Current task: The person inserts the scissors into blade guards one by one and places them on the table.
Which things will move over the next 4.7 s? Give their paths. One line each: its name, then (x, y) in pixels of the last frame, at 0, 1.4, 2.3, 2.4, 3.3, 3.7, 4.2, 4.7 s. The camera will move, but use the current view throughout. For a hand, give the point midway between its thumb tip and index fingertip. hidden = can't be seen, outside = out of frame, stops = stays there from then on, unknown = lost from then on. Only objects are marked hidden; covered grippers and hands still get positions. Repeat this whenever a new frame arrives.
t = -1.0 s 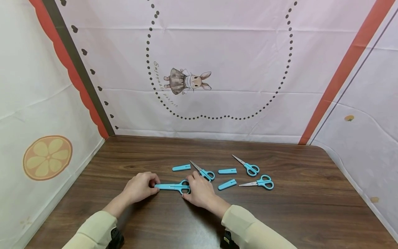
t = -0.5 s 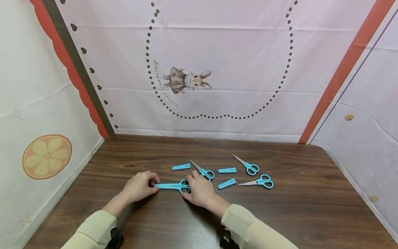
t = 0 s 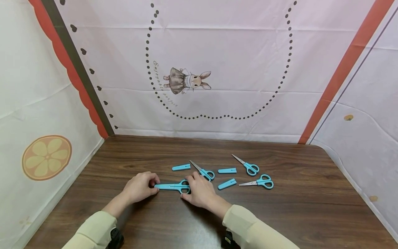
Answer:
left hand: (155, 188) (159, 181) (168, 174) (168, 174) (171, 171) (172, 171) stops
right hand: (181, 187) (186, 177) (195, 173) (195, 173) (202, 174) stops

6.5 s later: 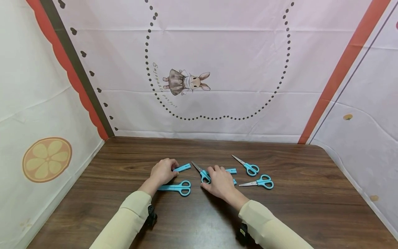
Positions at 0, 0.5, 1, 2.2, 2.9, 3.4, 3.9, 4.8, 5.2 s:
blue-handled scissors: (203, 174) (204, 173) (205, 174) (212, 173) (215, 175) (217, 178) (219, 180) (217, 185) (216, 186)
blue blade guard: (182, 168) (182, 167) (181, 168) (179, 167) (179, 168) (179, 170) (181, 174) (186, 177) (187, 179)
left hand: (175, 171) (176, 171) (174, 172) (171, 171) (170, 171) (171, 174) (173, 177) (177, 180) (179, 181)
right hand: (203, 179) (203, 179) (203, 178) (209, 177) (214, 180) (216, 183) (218, 185) (217, 190) (216, 191)

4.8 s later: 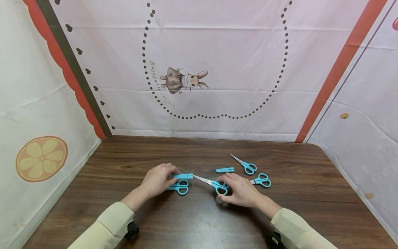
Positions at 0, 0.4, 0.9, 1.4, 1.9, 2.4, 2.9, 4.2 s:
blue blade guard: (183, 176) (185, 178) (186, 179) (186, 179) (187, 179) (187, 179) (189, 179) (192, 179)
left hand: (175, 179) (177, 180) (177, 181) (177, 180) (178, 180) (178, 181) (180, 181) (183, 181)

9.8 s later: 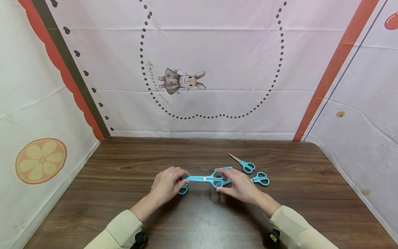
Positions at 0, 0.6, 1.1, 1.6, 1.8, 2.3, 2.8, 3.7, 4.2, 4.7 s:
blue-handled scissors: (210, 179) (210, 178) (211, 178) (211, 179) (211, 179) (208, 179) (206, 178) (200, 174) (199, 171) (197, 169)
blue blade guard: (195, 178) (197, 178) (198, 178) (198, 178) (198, 178) (196, 178) (193, 177) (188, 174) (186, 171) (185, 169)
left hand: (186, 180) (187, 180) (189, 179) (189, 179) (189, 179) (186, 179) (184, 178) (179, 176) (178, 174) (176, 172)
right hand: (213, 181) (214, 181) (213, 181) (214, 181) (214, 181) (210, 181) (208, 179) (202, 175) (201, 173) (199, 170)

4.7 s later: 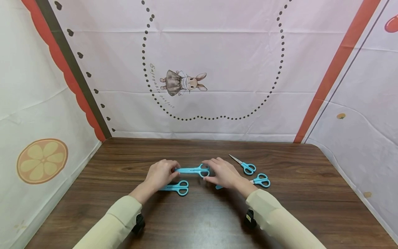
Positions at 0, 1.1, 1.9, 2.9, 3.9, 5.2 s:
blue-handled scissors: (198, 170) (193, 169) (189, 168) stops
blue blade guard: (186, 170) (182, 169) (179, 169) (177, 171) stops
left hand: (177, 172) (172, 171) (169, 171) (167, 173) stops
right hand: (200, 171) (195, 169) (192, 169) (190, 170) (190, 170) (194, 169)

